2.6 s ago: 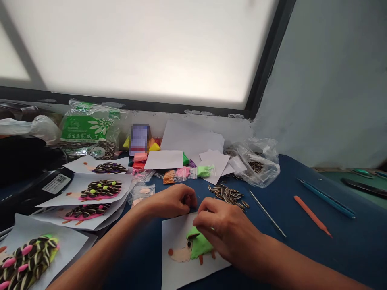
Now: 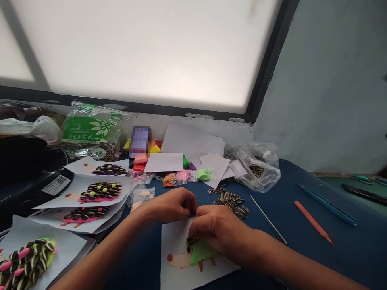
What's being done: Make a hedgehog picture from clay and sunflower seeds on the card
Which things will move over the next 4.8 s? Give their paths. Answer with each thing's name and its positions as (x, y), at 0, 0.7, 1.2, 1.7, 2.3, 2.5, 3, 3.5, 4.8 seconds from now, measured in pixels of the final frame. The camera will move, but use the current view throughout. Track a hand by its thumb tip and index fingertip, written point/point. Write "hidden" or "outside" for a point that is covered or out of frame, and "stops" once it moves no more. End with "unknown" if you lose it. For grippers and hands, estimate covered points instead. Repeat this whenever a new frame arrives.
white card with green clay hedgehog: (197, 251) (197, 251) (197, 251) (197, 251) (197, 251) (197, 251) (197, 251) (198, 246) (195, 243)
striped sunflower seed: hidden hidden hidden hidden hidden hidden hidden (207, 184) (209, 197)
left hand: (186, 215)/(193, 216) (186, 215)/(193, 216) (186, 215)/(193, 217) (188, 216)/(193, 216) (189, 216)/(193, 217) (187, 215)/(193, 217) (186, 219)/(188, 222) (186, 214)/(189, 219) (215, 201)/(208, 209)
right hand: (194, 233)/(187, 246) (197, 233)/(190, 243) (201, 230)/(199, 229) (196, 245)/(190, 247) (192, 241)/(191, 244) (199, 217)/(199, 219) (213, 192)/(207, 193) (211, 191)/(209, 194) (213, 198)/(209, 199)

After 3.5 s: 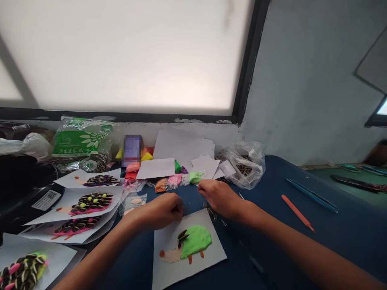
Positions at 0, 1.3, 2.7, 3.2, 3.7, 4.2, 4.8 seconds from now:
striped sunflower seed: (198, 186) (197, 198) (184, 235) (184, 236) (184, 236) (184, 235) (179, 233)
left hand: (176, 217)/(179, 221) (200, 201)/(195, 210) (178, 209)/(185, 208) (178, 209)/(185, 207) (178, 209)/(185, 208) stops
right hand: (200, 192)/(199, 195) (198, 198)/(196, 200) (191, 232)/(189, 242) (191, 231)/(191, 241) (193, 233)/(191, 241) (197, 233)/(194, 242) (211, 198)/(207, 200)

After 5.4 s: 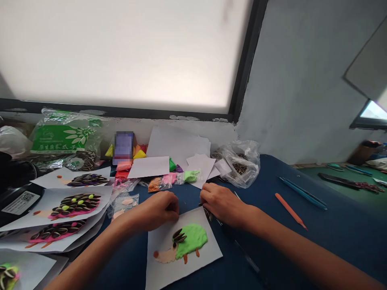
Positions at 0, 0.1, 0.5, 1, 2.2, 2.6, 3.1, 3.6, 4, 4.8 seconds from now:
white card with green clay hedgehog: (181, 246) (180, 247) (169, 248) (178, 232) stops
striped sunflower seed: hidden hidden hidden hidden (200, 207) (189, 214) (181, 228) stops
left hand: (174, 217)/(174, 219) (171, 219)/(172, 220) (166, 218)/(167, 221) (166, 219)/(168, 220) (172, 208)/(174, 211) (175, 204)/(176, 208) stops
right hand: (205, 202)/(203, 205) (207, 199)/(204, 203) (211, 216)/(204, 221) (201, 209)/(195, 210) (203, 204)/(201, 209) (196, 208)/(190, 215) (187, 222)/(183, 233) (185, 224)/(179, 234) (186, 224)/(183, 236) (186, 223)/(187, 234)

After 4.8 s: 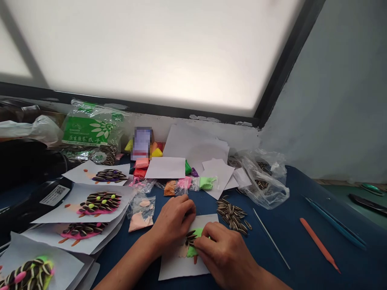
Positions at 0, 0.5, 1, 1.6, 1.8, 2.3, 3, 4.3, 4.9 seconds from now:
striped sunflower seed: hidden hidden hidden (217, 205) (216, 209) (201, 231) (204, 234) (196, 244) (197, 245)
right hand: (202, 242)/(202, 253) (226, 205)/(221, 208) (223, 211)/(220, 215) (226, 209)/(218, 212) (223, 214)/(216, 216) (208, 239)/(199, 243) (211, 238)/(204, 244) (203, 248)/(198, 258) (204, 248)/(201, 262)

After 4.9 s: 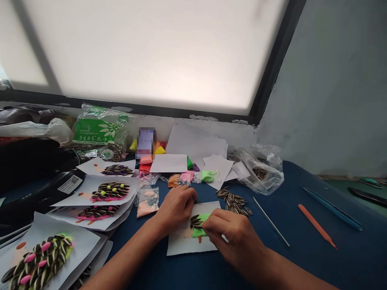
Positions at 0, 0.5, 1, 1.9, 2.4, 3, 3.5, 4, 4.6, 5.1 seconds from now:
striped sunflower seed: hidden hidden hidden hidden hidden hidden hidden hidden (220, 192) (207, 208)
right hand: (208, 225)/(206, 238) (206, 229)/(203, 241) (204, 227)/(201, 241) (208, 226)/(207, 234) (226, 193)/(220, 196) (222, 195)/(218, 200) (227, 186)/(224, 189) (223, 192)/(220, 193) (224, 192)/(221, 195) (212, 207)/(207, 209)

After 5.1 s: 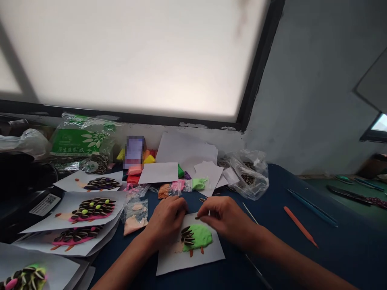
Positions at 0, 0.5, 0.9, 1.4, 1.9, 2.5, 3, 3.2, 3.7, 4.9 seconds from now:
striped sunflower seed: (198, 217) (191, 246) stops
right hand: (203, 217)/(197, 219) (195, 245)/(192, 254) (193, 246)/(191, 254) (198, 243)/(194, 253) (197, 243)/(196, 252) (198, 242)/(198, 248) (211, 200)/(206, 204) stops

